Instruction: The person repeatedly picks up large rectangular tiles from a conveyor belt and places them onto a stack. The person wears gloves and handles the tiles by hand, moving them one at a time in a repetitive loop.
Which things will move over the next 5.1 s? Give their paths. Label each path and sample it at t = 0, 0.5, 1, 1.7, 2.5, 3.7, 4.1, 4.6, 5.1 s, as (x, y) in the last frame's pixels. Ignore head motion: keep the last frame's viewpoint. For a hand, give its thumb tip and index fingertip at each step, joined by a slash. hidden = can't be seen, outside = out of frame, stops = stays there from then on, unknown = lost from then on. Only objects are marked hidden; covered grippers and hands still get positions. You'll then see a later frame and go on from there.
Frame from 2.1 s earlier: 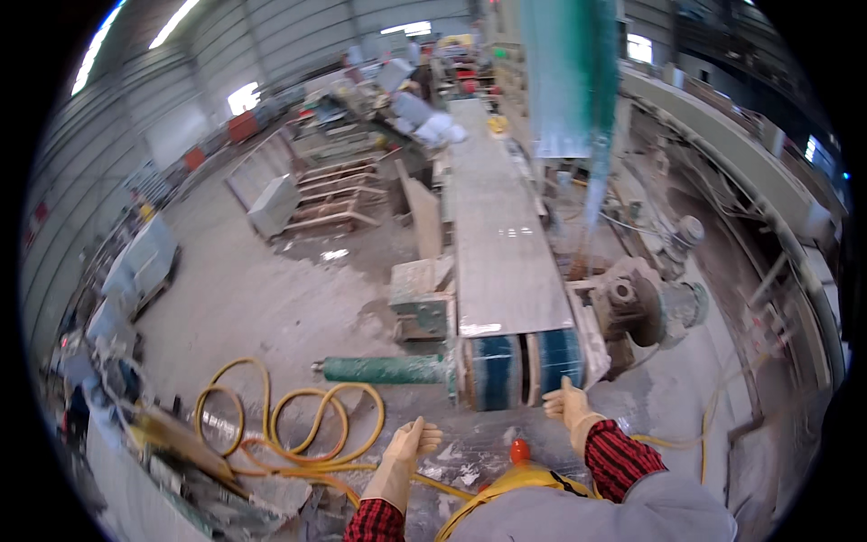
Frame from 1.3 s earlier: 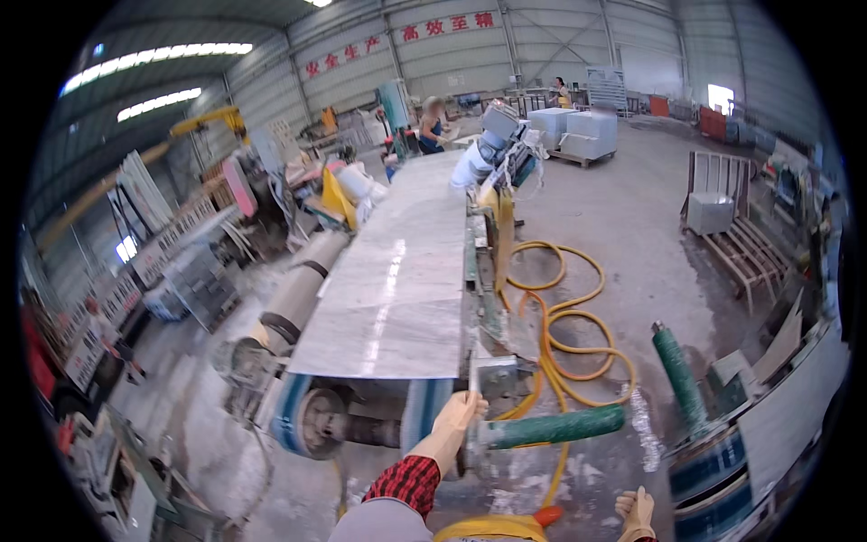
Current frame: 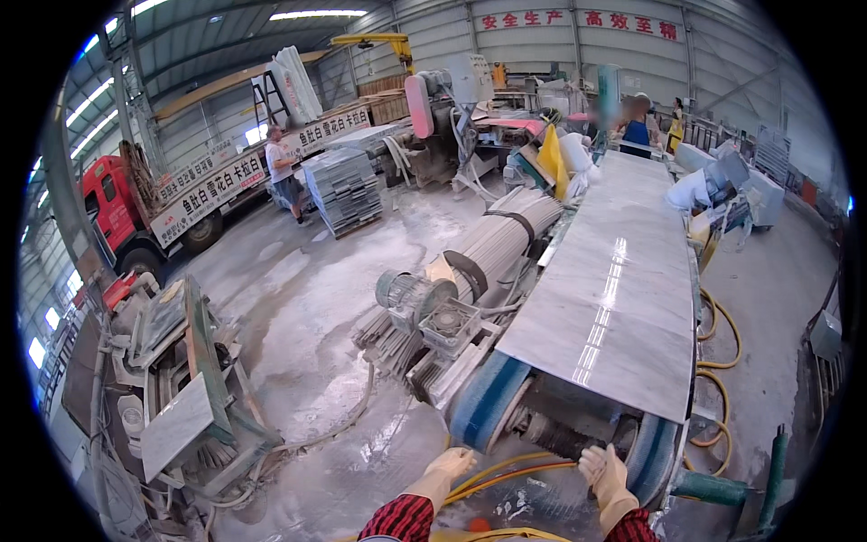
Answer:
light gray rectangular marble tile: (600, 352) (600, 352) (594, 364) (596, 355) (595, 361) (581, 409) (585, 413) (581, 417) (581, 421)
left hand: (471, 452)/(472, 460) (455, 439)/(461, 445) (499, 416)/(496, 398) (505, 430)/(510, 401) (501, 437)/(507, 406) (517, 419)/(526, 398) (531, 399)/(537, 375) (543, 376)/(544, 354) (540, 372)/(543, 351)
right hand: (612, 445)/(593, 448) (608, 394)/(597, 396) (603, 395)/(593, 396) (605, 392)/(601, 390) (605, 397)/(599, 395) (573, 458)/(562, 455) (565, 469)/(545, 474) (586, 475)/(572, 485) (586, 400)/(594, 396)

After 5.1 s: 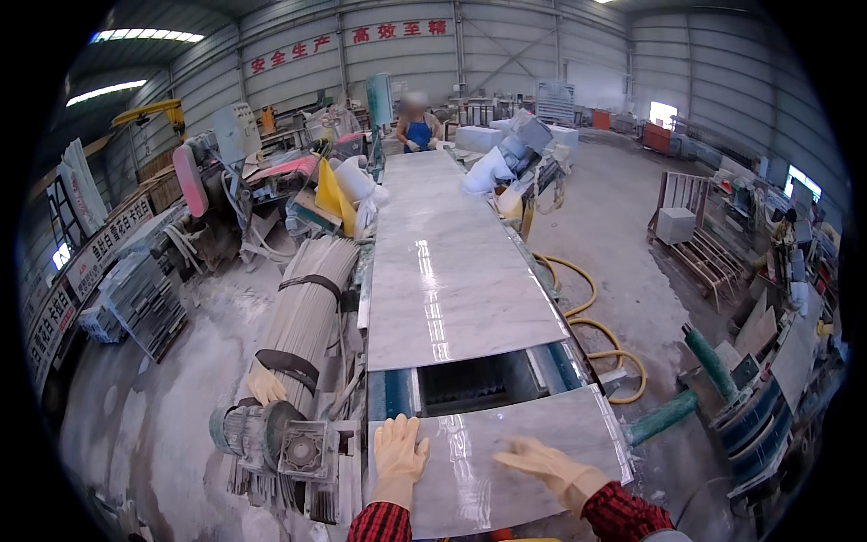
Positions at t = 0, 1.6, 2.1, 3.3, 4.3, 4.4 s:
light gray rectangular marble tile: (501, 462) (493, 469) (501, 467) (507, 472) stops
right hand: (498, 455)/(500, 438) (459, 373)/(452, 347) (541, 439)/(547, 418) (576, 485)/(577, 466) (546, 526)/(545, 518) (543, 527)/(544, 518)

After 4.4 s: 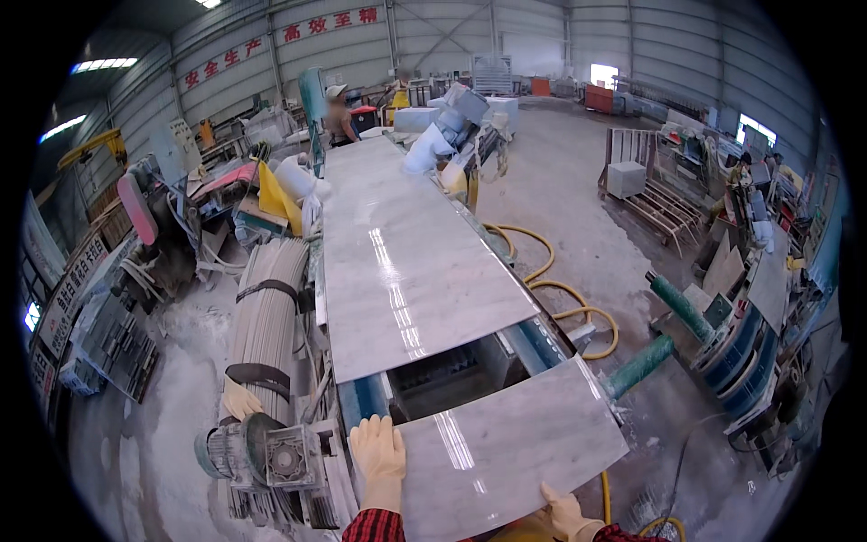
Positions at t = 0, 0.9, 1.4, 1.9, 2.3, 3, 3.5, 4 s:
light gray rectangular marble tile: (496, 451) (509, 448) (569, 442) (694, 358) (715, 405) (731, 389) (736, 378) (749, 352)
left hand: (398, 432)/(390, 425) (422, 418)/(409, 421) (447, 442)/(425, 436) (613, 361)/(594, 369) (663, 399)/(648, 410) (695, 382)/(679, 388) (696, 370)/(686, 386) (710, 356)/(693, 363)
right hand: (541, 496)/(541, 486) (529, 497)/(517, 497) (538, 501)/(524, 502) (709, 404)/(697, 409) (742, 410)/(736, 412) (740, 427)/(739, 432) (729, 435)/(719, 444) (748, 401)/(740, 410)

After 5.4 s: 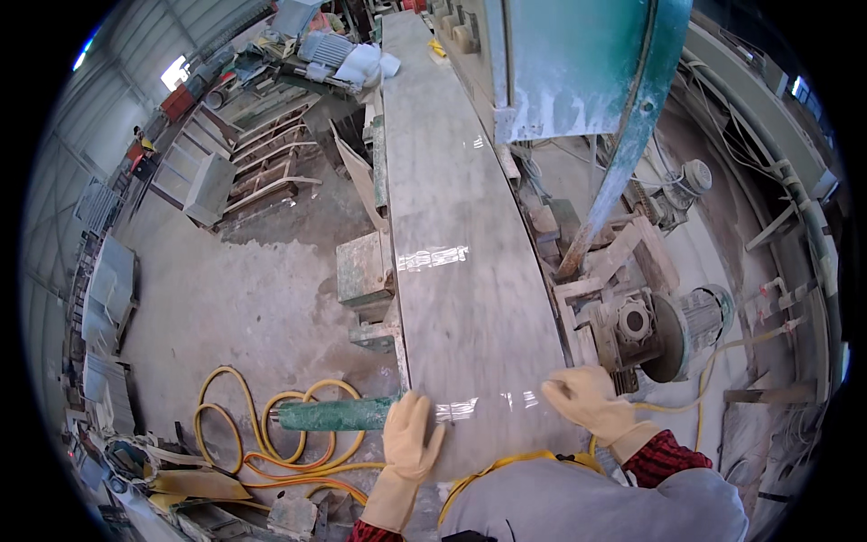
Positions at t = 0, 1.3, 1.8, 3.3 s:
light gray rectangular marble tile: (481, 339) (468, 304) stops
left hand: (440, 425)/(427, 401) (352, 536)/(336, 529) outside outside
right hand: (549, 391)/(555, 382) (453, 428)/(434, 407) (578, 392)/(572, 367) outside

